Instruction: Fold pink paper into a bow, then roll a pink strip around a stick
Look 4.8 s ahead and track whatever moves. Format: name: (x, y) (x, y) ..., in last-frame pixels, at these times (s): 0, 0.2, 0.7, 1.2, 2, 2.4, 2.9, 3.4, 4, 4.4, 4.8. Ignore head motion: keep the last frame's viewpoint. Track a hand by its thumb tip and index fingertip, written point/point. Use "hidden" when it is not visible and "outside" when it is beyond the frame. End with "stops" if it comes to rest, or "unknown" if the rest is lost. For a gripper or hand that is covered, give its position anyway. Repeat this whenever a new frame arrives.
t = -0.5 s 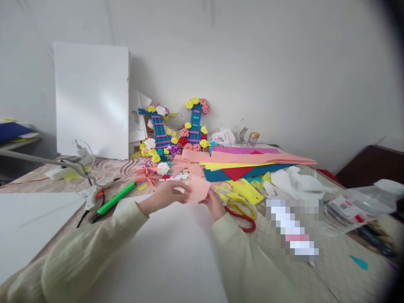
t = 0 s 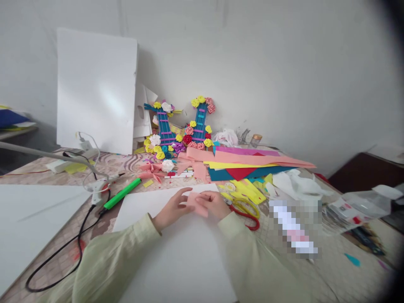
pink paper square: (198, 204) (193, 206) (188, 203) (187, 201) (182, 201) (185, 199) (186, 201) (189, 204) (190, 205) (191, 207) (191, 209)
pink paper square: (201, 172) (201, 172) (198, 171) (195, 178) (188, 197) (190, 195) (190, 199) (191, 201) (193, 204) (193, 207) (194, 208)
left hand: (195, 208)/(194, 191) (190, 205)/(192, 201) (186, 200)/(184, 206) (185, 199)/(183, 205) (180, 193)/(183, 193) (181, 193)/(182, 199) (185, 198)/(185, 201) (188, 208)/(194, 204) (183, 210)/(181, 216) (183, 209)/(187, 205) (185, 212)/(188, 204)
right hand: (197, 199)/(196, 201) (192, 196)/(192, 197) (202, 166)/(203, 165) unknown

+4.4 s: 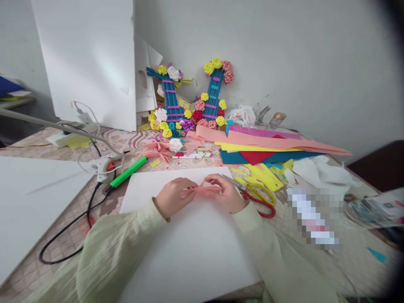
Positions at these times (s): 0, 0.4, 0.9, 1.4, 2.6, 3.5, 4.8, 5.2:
pink paper square: (203, 192) (202, 193) (201, 192) (198, 191) (195, 183) (198, 188) stops
pink paper square: (206, 192) (206, 193) (205, 192) (203, 193) (204, 207) (206, 187) (206, 190) (205, 191)
left hand: (194, 193)/(199, 189) (196, 196)/(200, 188) (196, 194)/(197, 185) (200, 196)/(200, 186) (194, 183)/(202, 181) (207, 208)/(206, 181) (210, 195)/(210, 191) (208, 194)/(210, 195)
right hand: (207, 193)/(205, 182) (205, 196)/(205, 178) (215, 191)/(214, 190) (212, 194)/(211, 193) (215, 200)/(213, 200) (214, 189)/(212, 188) (207, 198)/(212, 175) (207, 196)/(211, 176)

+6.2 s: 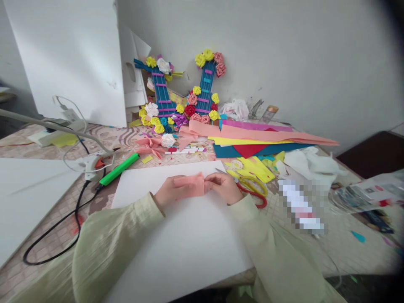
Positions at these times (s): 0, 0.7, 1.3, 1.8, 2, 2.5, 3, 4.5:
pink paper square: (189, 186) (195, 188) (197, 169) (194, 147) (192, 148) stops
pink paper square: (193, 187) (197, 188) (197, 169) (194, 146) (191, 147) hidden hidden hidden
long pink paper strip: (204, 129) (204, 129) (204, 129) (204, 129) (204, 129) (203, 127) (199, 128) (213, 213)
left hand: (197, 186)/(198, 184) (192, 188)/(199, 187) (190, 179)/(189, 180) (193, 183)/(193, 185) (194, 186)/(193, 187) (195, 187)/(194, 188) (195, 185)/(195, 188) (194, 210)/(203, 201)
right hand: (205, 183)/(205, 183) (203, 187)/(201, 189) (205, 164)/(207, 168) (195, 135)/(194, 135) (193, 135)/(193, 134) (201, 134)/(202, 132) (202, 133)/(204, 130) (221, 186)/(219, 190)

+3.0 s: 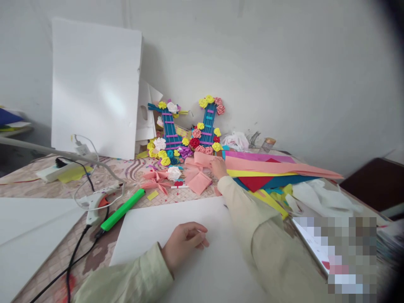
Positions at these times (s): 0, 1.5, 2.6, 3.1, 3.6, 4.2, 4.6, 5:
long pink paper strip: (205, 160) (233, 272) (227, 263) (208, 252) (191, 256) (187, 255) (179, 253) (179, 253)
left hand: (209, 233)/(207, 234) (211, 269)/(223, 259) (209, 250)/(203, 253) (172, 243)/(166, 256) (139, 296)/outside outside/(150, 273) outside/(146, 278) outside/(141, 277)
right hand: (208, 166)/(209, 162) (240, 238)/(238, 242) (254, 260)/(238, 240) (244, 250)/(238, 233) (242, 240)/(235, 225) (233, 237)/(226, 231) (195, 182)/(195, 181) (181, 173)/(182, 168)

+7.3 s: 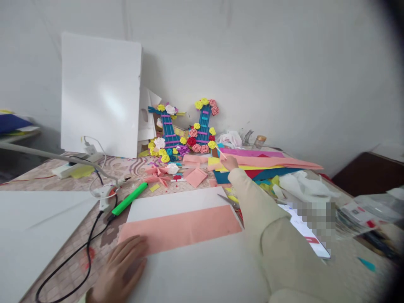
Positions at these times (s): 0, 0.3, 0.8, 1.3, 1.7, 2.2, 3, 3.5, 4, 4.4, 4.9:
thin wooden stick: (222, 154) (226, 166) (195, 268) (189, 243) (186, 243) (183, 242) (184, 243) (186, 247) (194, 253) stops
white and red marker pen: (179, 180) (179, 180) (179, 180) (179, 180) (179, 180) (179, 180) (186, 180) (215, 185) (242, 242) (252, 294) (293, 227)
white marker cap: hidden hidden hidden hidden hidden hidden (176, 183) (211, 199) (215, 255) outside (186, 221)
left hand: (143, 262)/(148, 245) (143, 266)/(150, 248) (175, 278)/(185, 266) (162, 251)/(169, 240) (162, 252)/(168, 241) (162, 251)/(168, 242) (162, 250)/(169, 243) (163, 253)/(169, 246) (188, 283)/(193, 260) outside (176, 223)/(169, 240)
right hand: (220, 159)/(221, 157) (227, 170)/(223, 170) (203, 268)/(193, 265) (226, 196)/(220, 196) (192, 191)/(188, 188) (199, 180)/(199, 179) (192, 179)/(192, 175) (218, 173)/(212, 172) (232, 212)/(227, 219) (246, 263)/(228, 296) (291, 213)/(271, 214)

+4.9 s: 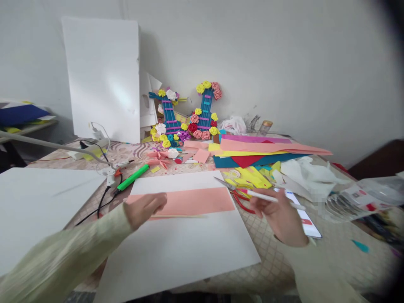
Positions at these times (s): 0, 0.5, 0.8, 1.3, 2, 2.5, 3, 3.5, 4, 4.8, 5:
long pink paper strip: (184, 202) (184, 202) (178, 205) (171, 206) stops
thin wooden stick: (179, 217) (179, 217) (184, 215) (192, 213) (207, 212) (200, 214) (200, 214) (200, 213) stops
white and red marker pen: (271, 199) (254, 189) (239, 209) (233, 214) (243, 214) (243, 211) (259, 220) (257, 212) (231, 197) (228, 199) (226, 201)
white marker cap: (179, 197) (175, 171) (176, 167) stops
left hand: (168, 196)/(162, 210) (182, 176)/(180, 179) (169, 220)/(175, 219) (178, 218)/(183, 219) (193, 218)/(197, 217) (204, 245)/(208, 228) (206, 251)/(209, 228) stops
right hand: (276, 190)/(257, 192) (246, 184)/(243, 183) (232, 210)/(226, 198) (222, 221)/(219, 208) (232, 216)/(231, 208) (235, 213)/(235, 205) (250, 217)/(250, 210) (259, 206)/(245, 200) (226, 198)/(227, 199) (225, 201)/(228, 203) (222, 204)/(225, 205)

